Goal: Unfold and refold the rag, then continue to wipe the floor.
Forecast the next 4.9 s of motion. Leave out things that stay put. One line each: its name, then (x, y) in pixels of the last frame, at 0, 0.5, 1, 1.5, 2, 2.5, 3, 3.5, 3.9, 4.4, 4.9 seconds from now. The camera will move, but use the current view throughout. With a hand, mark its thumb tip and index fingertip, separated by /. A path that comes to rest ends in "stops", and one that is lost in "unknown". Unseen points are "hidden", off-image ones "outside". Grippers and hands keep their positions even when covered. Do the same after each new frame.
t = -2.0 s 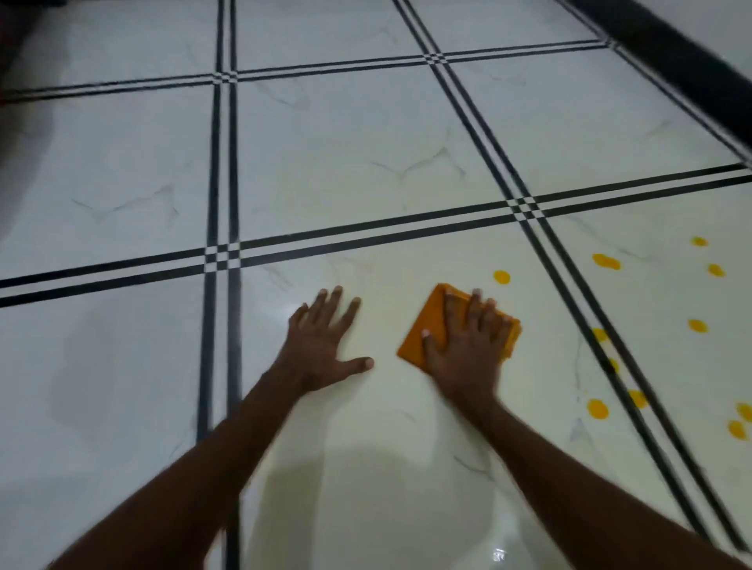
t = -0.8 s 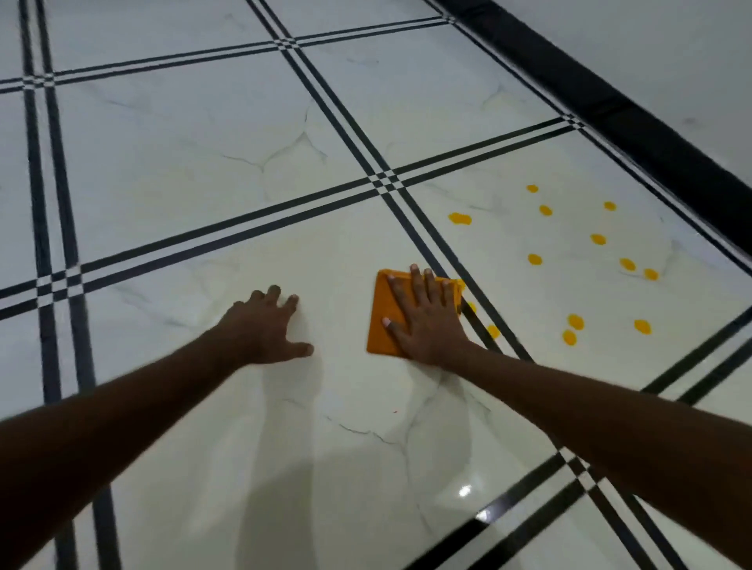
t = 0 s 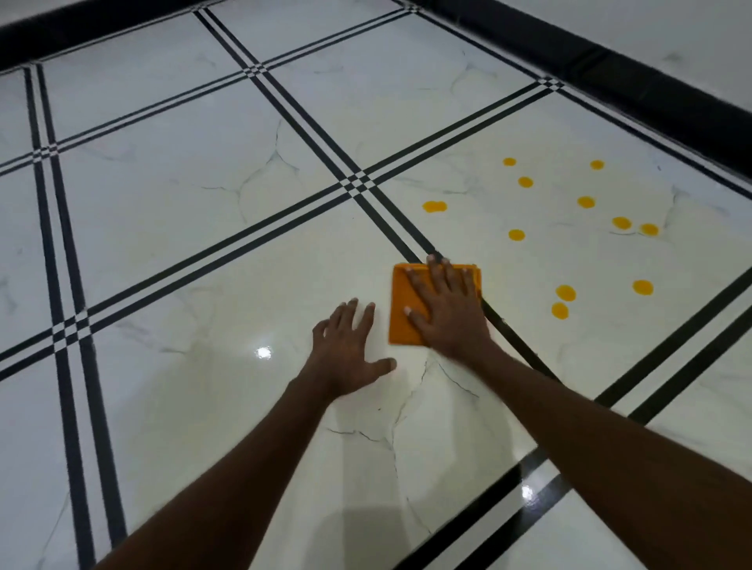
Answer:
orange rag: (434, 304) (469, 300) (462, 335) (397, 394) (474, 377) (480, 359) (490, 328) (571, 338) (564, 306) (602, 369) (511, 342)
left hand: (396, 360)/(369, 302) (387, 394)/(365, 316) (362, 385)/(349, 329) (340, 375)/(339, 336) (437, 386)/(409, 335) (422, 386)/(410, 336) (424, 386)/(412, 332) (437, 387)/(433, 333) (467, 394)/(450, 329) (457, 391)/(442, 326) (429, 372)/(412, 353)
right hand: (410, 307)/(419, 267) (444, 303)/(459, 268) (430, 335)/(451, 293) (366, 411)/(368, 353) (435, 379)/(450, 327) (448, 357)/(472, 313) (464, 332)/(474, 290) (541, 335)/(565, 300) (534, 303)/(556, 275) (567, 354)/(608, 328) (553, 341)/(569, 335)

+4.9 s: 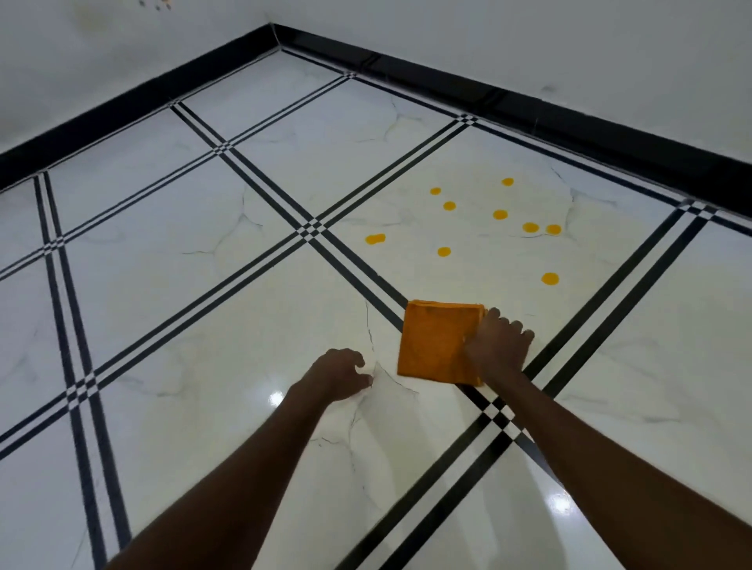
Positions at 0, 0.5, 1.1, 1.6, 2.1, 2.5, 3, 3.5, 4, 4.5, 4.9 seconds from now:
orange rag: (443, 342) (460, 320) (503, 291) (529, 279) (518, 269) (575, 241) (527, 224) (469, 215) (431, 213) (393, 221) (398, 220)
left hand: (370, 377)/(359, 364) (375, 344)/(362, 336) (395, 315)/(388, 303) (441, 314)/(438, 255) (440, 312)/(426, 248) (434, 292)/(416, 234) (432, 291)/(414, 236) (392, 266)/(376, 224) (356, 272)/(341, 226) stops
right hand: (475, 336)/(490, 329) (462, 294)/(467, 286) (489, 286)/(501, 281) (507, 279)/(536, 260) (492, 269)/(508, 247) (545, 231)/(576, 224) (499, 221)/(521, 208) (444, 219)/(461, 203) (407, 217)/(420, 200) (373, 223)/(377, 205) (375, 225)/(382, 205)

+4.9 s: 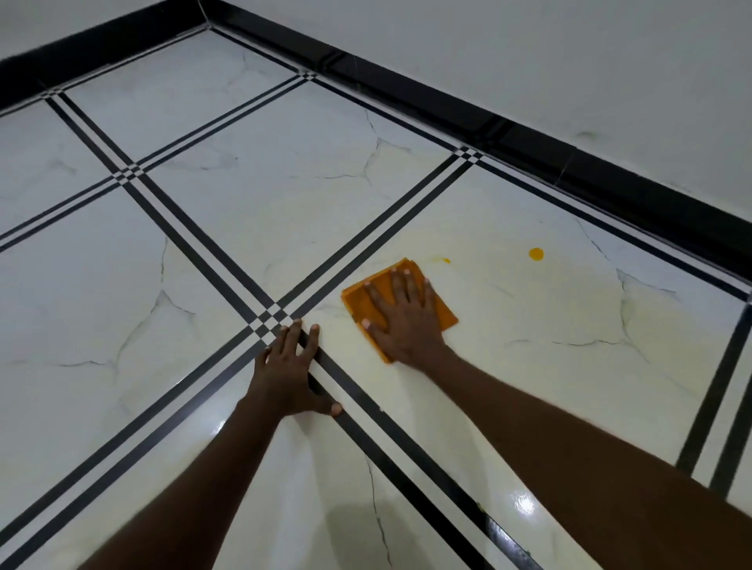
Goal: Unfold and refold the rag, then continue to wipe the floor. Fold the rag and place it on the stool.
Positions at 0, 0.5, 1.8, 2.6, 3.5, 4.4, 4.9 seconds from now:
orange rag: (398, 310) (423, 284) (520, 301) (390, 322) (431, 322) (411, 329) hidden
left hand: (341, 407)/(314, 322) (356, 341)/(330, 294) (351, 372)/(318, 306) (344, 383)/(315, 317) (321, 423)/(282, 365) (320, 380)/(309, 363) unknown
right hand: (367, 320)/(374, 284) (389, 293)/(397, 259) (483, 296)/(504, 275) (359, 334)/(365, 295) (400, 334)/(404, 299) (418, 299)/(431, 299) unknown

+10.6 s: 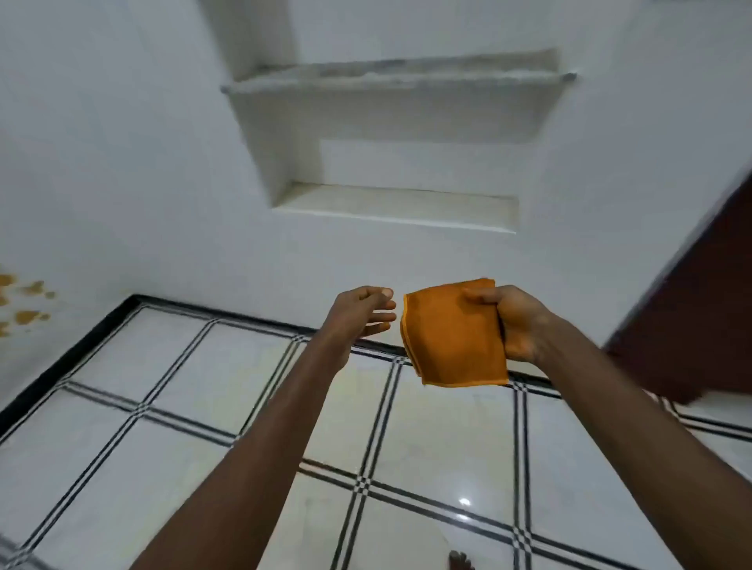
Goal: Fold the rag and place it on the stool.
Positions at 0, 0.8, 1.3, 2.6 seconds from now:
left hand: (391, 292)/(393, 296) outside unknown

